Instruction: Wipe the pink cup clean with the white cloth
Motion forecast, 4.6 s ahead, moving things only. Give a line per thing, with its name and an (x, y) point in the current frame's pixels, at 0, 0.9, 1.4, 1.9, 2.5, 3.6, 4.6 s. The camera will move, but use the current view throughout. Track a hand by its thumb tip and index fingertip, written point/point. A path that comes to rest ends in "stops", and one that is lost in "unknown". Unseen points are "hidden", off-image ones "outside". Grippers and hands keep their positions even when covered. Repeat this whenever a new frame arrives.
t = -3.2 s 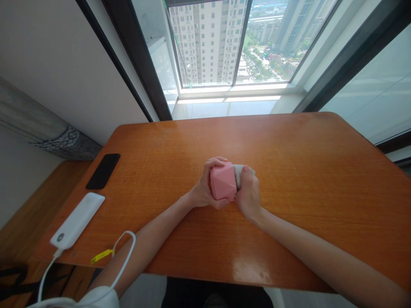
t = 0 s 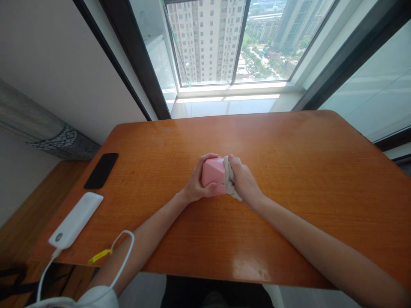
white cloth: (230, 178) (219, 198) (237, 169) (233, 175) (225, 182) (220, 196) (225, 186)
left hand: (218, 189)/(216, 158) (208, 172)/(226, 169) (211, 177)/(220, 153) (213, 177)/(221, 159) (206, 169)/(223, 163) (206, 170)/(224, 168) (208, 172)/(224, 166)
right hand: (227, 155)/(226, 176) (205, 201)/(223, 197) (216, 170)/(230, 178) (222, 167)/(227, 185) (212, 184)/(224, 193) (206, 203)/(220, 198) (212, 188)/(224, 195)

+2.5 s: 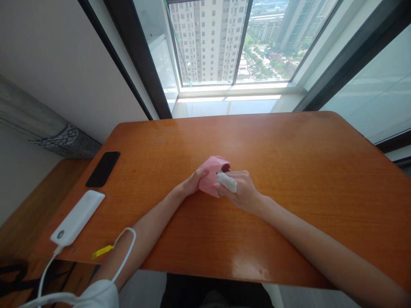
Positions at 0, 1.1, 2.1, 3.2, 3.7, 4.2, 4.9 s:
white cloth: (227, 181) (221, 196) (226, 185) (234, 171) (225, 186) (238, 177) (223, 188)
left hand: (207, 168)/(224, 163) (207, 169)/(225, 168) (210, 171)/(225, 165) (222, 183)/(224, 159) (215, 174)/(225, 179) (227, 194)/(216, 151) (214, 174)/(226, 174)
right hand: (214, 184)/(225, 193) (208, 203)/(221, 197) (213, 187)/(225, 194) (227, 154)/(226, 168) (215, 188)/(225, 188) (228, 149)/(222, 163) (223, 186)/(223, 187)

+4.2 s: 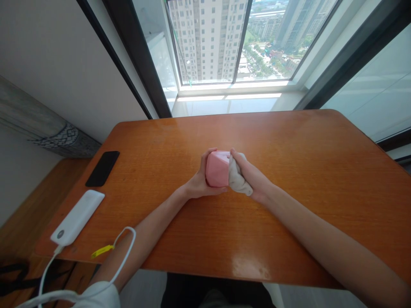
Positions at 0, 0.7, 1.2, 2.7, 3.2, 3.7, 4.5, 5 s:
pink faceted cup: (218, 169) (212, 169) (210, 167) (212, 173) (216, 171) (223, 187) (215, 182) (213, 182)
white cloth: (238, 176) (223, 187) (231, 184) (229, 186) (235, 179) (237, 162) (223, 172) (221, 171)
left hand: (227, 193)/(216, 150) (214, 173)/(226, 173) (207, 163)/(227, 171) (213, 177)/(223, 172) (223, 195)/(217, 152) (223, 203)/(224, 183) (226, 192)/(220, 161) (228, 191)/(218, 158)
right hand: (228, 148)/(222, 162) (223, 185)/(223, 186) (243, 182)/(226, 187) (221, 182)/(219, 185) (229, 171)/(224, 166) (236, 159)/(231, 155) (221, 183)/(228, 156) (220, 182)/(225, 156)

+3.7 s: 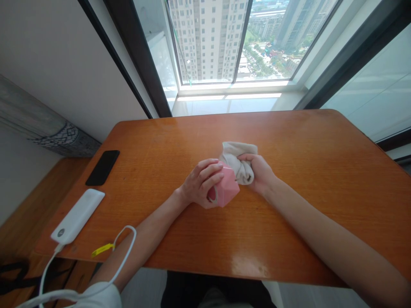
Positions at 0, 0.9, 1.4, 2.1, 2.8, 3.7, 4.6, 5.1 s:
pink faceted cup: (223, 186) (215, 181) (214, 181) hidden hidden hidden hidden hidden
white cloth: (238, 162) (224, 171) (221, 170) (215, 168) (218, 169) (214, 171) (213, 171) (218, 175)
left hand: (224, 202)/(224, 182) (226, 192)/(220, 161) (228, 190)/(219, 157) (224, 176)/(211, 153) (227, 178)/(218, 155) (220, 171)/(209, 150) (219, 168)/(207, 149) (224, 178)/(218, 157)
right hand: (237, 158)/(231, 155) (221, 182)/(228, 155) (221, 181)/(226, 155) (218, 180)/(219, 156) (219, 180)/(221, 156) (217, 182)/(218, 160) (217, 183)/(216, 160) (219, 181)/(222, 161)

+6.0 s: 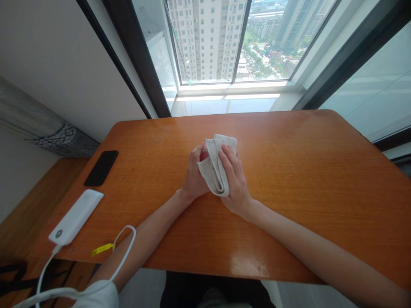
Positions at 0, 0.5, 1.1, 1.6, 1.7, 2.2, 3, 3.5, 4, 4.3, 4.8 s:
pink faceted cup: (207, 159) (211, 170) (219, 175) (220, 172) (218, 167) (216, 166) (216, 171) (215, 172) (216, 172) (214, 170) (214, 168)
white cloth: (216, 165) (220, 166) (230, 166) (234, 163) (239, 157) (235, 160) (228, 165) stops
left hand: (223, 173)/(204, 146) (227, 181)/(209, 147) (229, 186)/(218, 151) (228, 183)/(216, 150) (227, 181)/(211, 147) (226, 180)/(208, 146) (229, 190)/(216, 151) (230, 191)/(215, 151) (228, 188)/(215, 151) stops
right hand: (218, 179)/(222, 152) (224, 173)/(225, 149) (231, 173)/(229, 150) (232, 166)/(230, 147) (241, 152)/(235, 144) (231, 165)/(227, 147) (229, 176)/(225, 154) (228, 179)/(221, 159) (227, 175)/(220, 155) stops

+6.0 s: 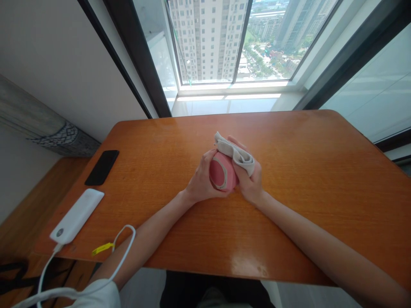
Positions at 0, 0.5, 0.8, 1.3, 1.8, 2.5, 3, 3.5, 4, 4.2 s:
pink faceted cup: (222, 173) (221, 174) (212, 168) (222, 177) (220, 176) (219, 174) (217, 171) (217, 171) (220, 173) (221, 175)
white cloth: (236, 155) (230, 166) (220, 163) (228, 169) (226, 168) (229, 166) (227, 164) (227, 166) (230, 167) (233, 167)
left hand: (231, 191)/(218, 151) (232, 189)/(220, 155) (228, 182)/(211, 150) (227, 182)/(223, 159) (226, 182)/(222, 158) (229, 187)/(218, 153) (228, 186)/(216, 151) (229, 183)/(217, 152) (230, 184)/(218, 154) (230, 186)/(222, 158)
right hand: (233, 163)/(230, 142) (229, 173)/(224, 151) (222, 177)/(221, 154) (226, 179)/(226, 158) (215, 179)/(223, 158) (229, 176)/(226, 156) (228, 175)/(224, 155) (228, 176)/(224, 156) (229, 178)/(226, 157) (233, 177)/(228, 156)

